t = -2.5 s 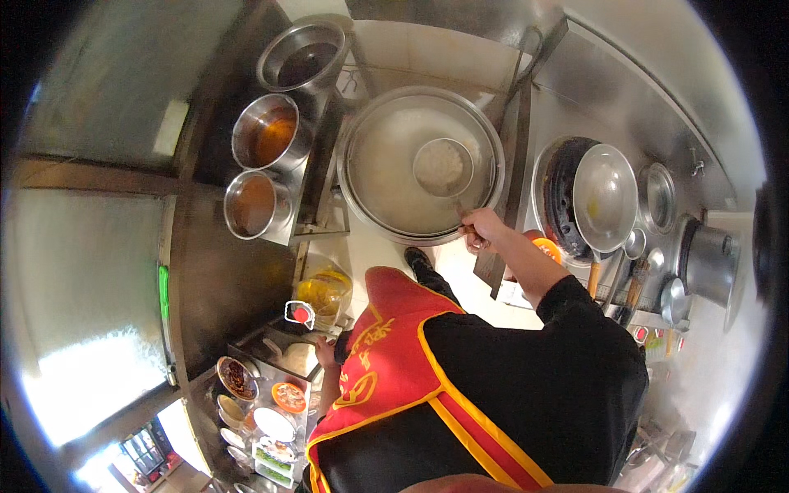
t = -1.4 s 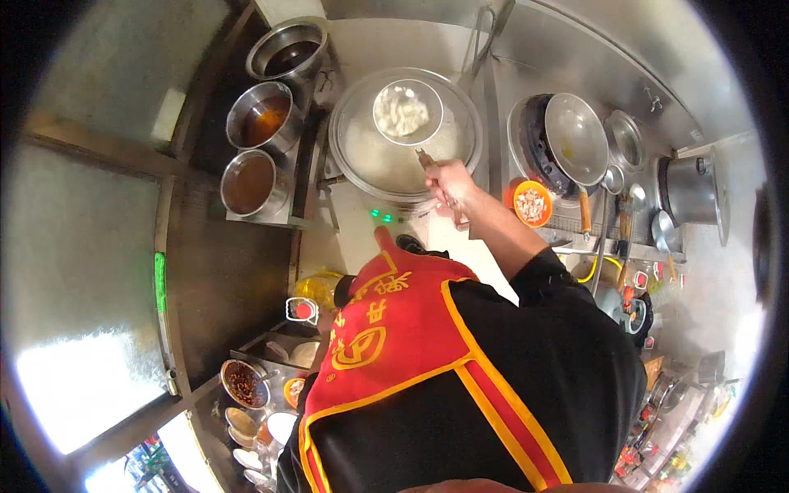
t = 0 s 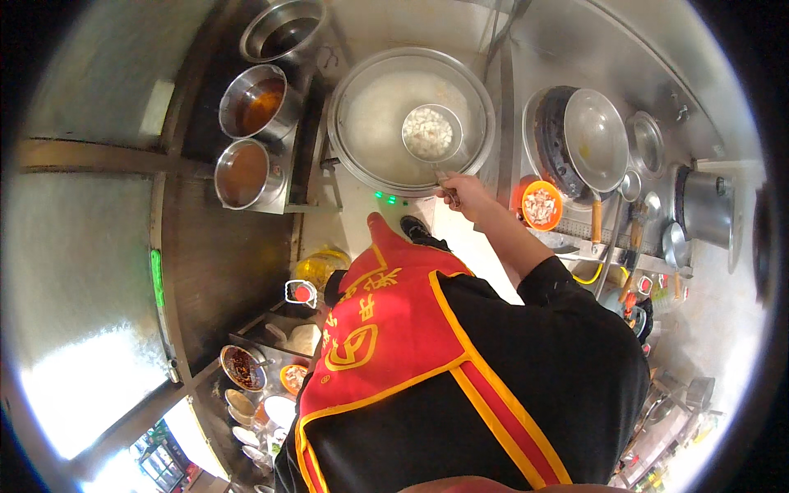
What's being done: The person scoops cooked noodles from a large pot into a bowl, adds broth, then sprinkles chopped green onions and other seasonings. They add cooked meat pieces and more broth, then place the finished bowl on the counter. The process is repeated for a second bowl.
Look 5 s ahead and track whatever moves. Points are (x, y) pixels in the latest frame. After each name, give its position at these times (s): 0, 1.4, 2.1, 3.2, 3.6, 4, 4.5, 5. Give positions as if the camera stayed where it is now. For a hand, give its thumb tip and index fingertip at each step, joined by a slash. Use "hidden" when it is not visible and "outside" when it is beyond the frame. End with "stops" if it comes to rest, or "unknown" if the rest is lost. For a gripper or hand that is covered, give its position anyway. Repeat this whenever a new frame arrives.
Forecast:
long-handled steel ladle: (630, 186) (630, 186) (630, 186) (563, 106) (426, 137) (438, 135) (437, 134) (450, 131)
left hand: (334, 303)/(336, 306) (334, 293)/(332, 294) (379, 232)/(378, 236) (409, 253)/(402, 258) (392, 254)/(393, 255) (362, 270)/(361, 268) (361, 210)/(359, 212) (435, 151)/(434, 146)
right hand: (443, 179)/(440, 180) (463, 174)/(457, 180) (546, 269)/(545, 264) (606, 248)/(606, 250) (526, 205)/(530, 204) (535, 218)/(540, 213) (525, 222)/(526, 232) (540, 237)/(535, 242)

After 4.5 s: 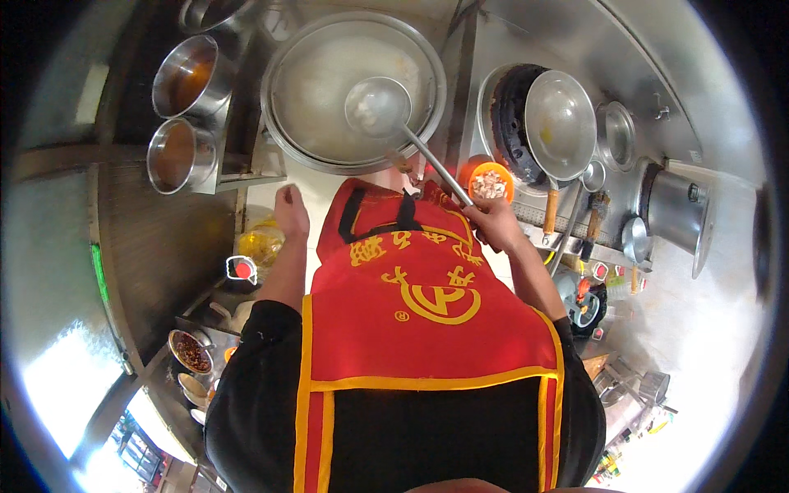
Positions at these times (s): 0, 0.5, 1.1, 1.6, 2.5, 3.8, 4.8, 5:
metal mesh strainer basket with wooden handle: (372, 108) (372, 108) (372, 108) (372, 108) (372, 108) (403, 43) (371, 84) (372, 68)
long-handled steel ladle: (380, 106) (395, 104) (399, 106) (392, 93) (593, 177) stops
white bowl with blue pattern: (232, 394) (232, 394) (232, 394) (232, 394) (232, 394) (239, 394) (255, 239) (307, 155)
left hand: (295, 187)/(294, 188) (375, 125)/(376, 119) (377, 123)/(374, 122) (345, 159)/(339, 154) (311, 233)/(302, 237) (263, 389)/(262, 385) (253, 270)/(258, 252) (291, 173)/(301, 164)
right hand: (467, 210)/(468, 219) (482, 229)/(477, 232) (479, 240)/(477, 237) (471, 218)/(475, 212) (581, 273)/(585, 275) (463, 89)/(451, 96) (431, 152)/(437, 158) (454, 180)/(443, 146)

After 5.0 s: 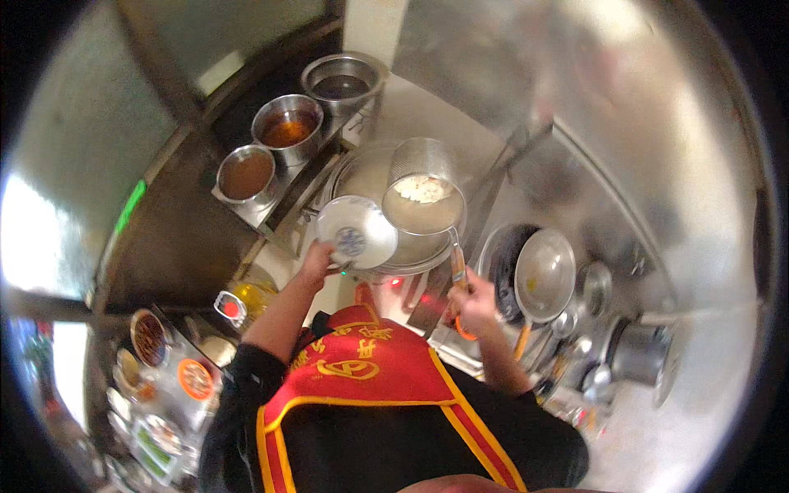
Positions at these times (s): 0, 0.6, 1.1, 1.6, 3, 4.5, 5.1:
metal mesh strainer basket with wooden handle: (424, 191) (465, 134) (509, 108) (601, 71) (414, 222) (403, 220) (409, 212)
white bowl with blue pattern: (355, 233) (413, 197) (426, 192) (431, 205) (172, 412) (173, 401) (173, 401)
left hand: (330, 243)/(339, 242) (416, 199)/(407, 202) (427, 208)/(409, 201) (435, 212)/(412, 209) (199, 419)/(199, 414) (195, 444)/(191, 437) (176, 444)/(171, 429)
right hand: (453, 289)/(452, 263) (442, 281)/(473, 256) (461, 279)/(505, 247) (524, 231)/(563, 194) (426, 235)/(420, 239) (417, 220)/(412, 227) (448, 198)/(441, 206)

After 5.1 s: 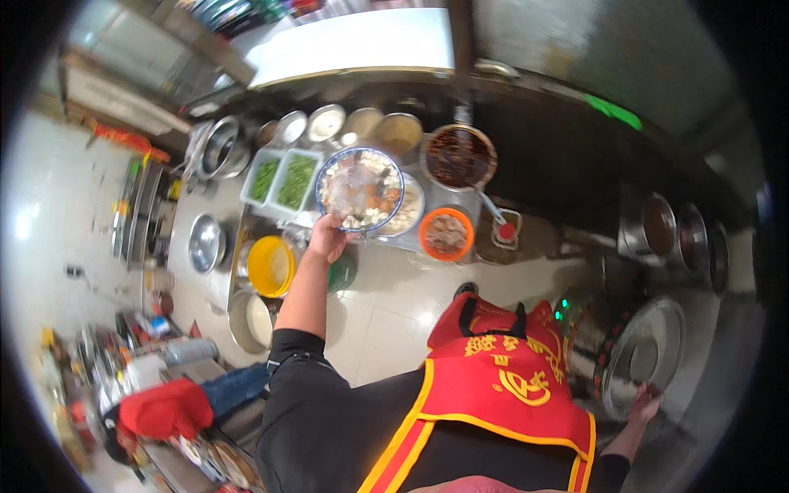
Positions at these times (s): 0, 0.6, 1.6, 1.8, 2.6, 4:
metal mesh strainer basket with wooden handle: (641, 361) (644, 352) (657, 348) (651, 354) (640, 361) (637, 365)
white bowl with blue pattern: (360, 190) (617, 265) (659, 322) (659, 330) (660, 323) (335, 198)
left hand: (337, 218)/(350, 205) (577, 262)/(586, 249) (630, 306)/(636, 297) (638, 314)/(643, 300) (644, 299)/(638, 290) (332, 223)/(324, 213)
right hand: (661, 390)/(654, 387) (636, 379)/(635, 383) (643, 337)/(648, 344) (638, 341)/(643, 346) (618, 386)/(615, 389) (559, 417)/(554, 421)

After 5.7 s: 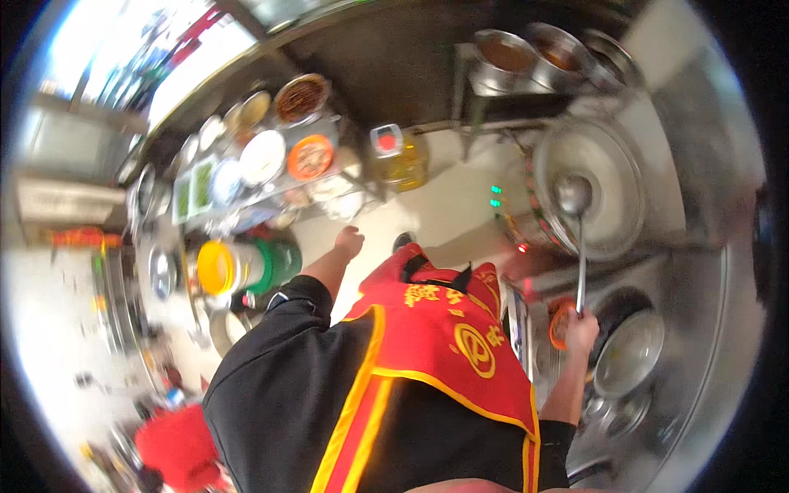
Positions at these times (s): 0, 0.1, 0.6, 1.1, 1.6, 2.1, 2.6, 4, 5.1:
long-handled steel ladle: (573, 195) (582, 197) (638, 143) (535, 43) (531, 37) (532, 44) (536, 47) (521, 52) (527, 47)
white bowl with blue pattern: (261, 158) (261, 158) (266, 159) (263, 136) (376, 42) (413, 17) (424, 11) (441, 77) (449, 73)
left hand: (362, 233)/(358, 230) (310, 220)/(316, 220) (263, 181)/(270, 175) (250, 183)/(260, 171) (362, 71)/(372, 61) (402, 25)/(414, 20) (405, 18)/(421, 14) (413, 110)/(423, 105) (424, 101)/(433, 94)
right hand: (571, 316)/(577, 314) (576, 310)/(588, 307) (600, 245)/(594, 237) (562, 148)/(553, 146) (573, 136)/(565, 135) (559, 147)/(551, 145) (558, 151)/(550, 148) (555, 136)/(547, 136) (554, 135)/(550, 141)

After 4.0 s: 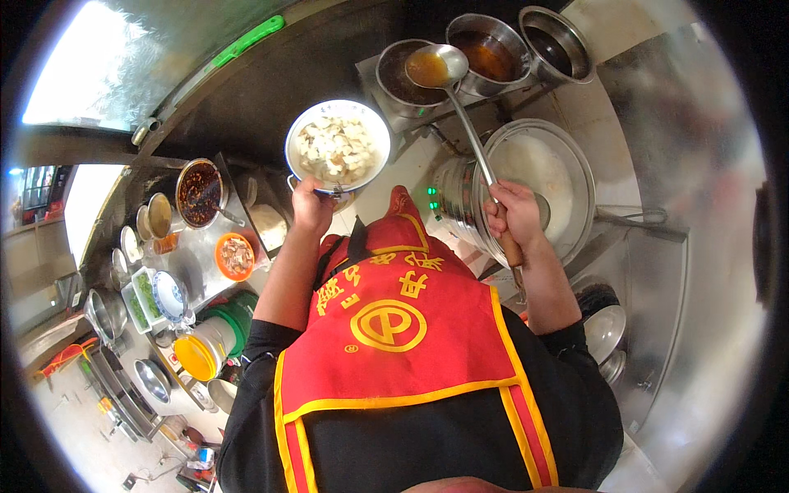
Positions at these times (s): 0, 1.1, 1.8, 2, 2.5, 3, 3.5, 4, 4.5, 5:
long-handled steel ladle: (436, 68) (446, 63) (452, 43) (453, 44) (431, 52) (504, 35) (437, 31) (364, 87) (366, 82) (390, 44)
white bowl with blue pattern: (338, 145) (347, 136) (405, 93) (413, 88) (346, 109) (366, 83) (366, 78) (371, 75) (371, 77) (345, 98)
left hand: (317, 180)/(326, 161) (327, 167)/(335, 145) (386, 120)/(391, 102) (391, 114)/(402, 96) (314, 145)/(328, 132) (332, 122)/(348, 99) (331, 110)/(350, 92) (334, 106)/(351, 90) (332, 106)/(349, 89) (310, 128)/(331, 119)
right hand: (492, 185)/(482, 183) (492, 189)/(488, 196) (532, 238)/(521, 220) (540, 245)/(531, 225) (499, 209)/(505, 190) (520, 164)/(513, 155) (512, 214)/(504, 192) (507, 227)/(500, 197) (502, 219)/(495, 192) (509, 207)/(492, 190)

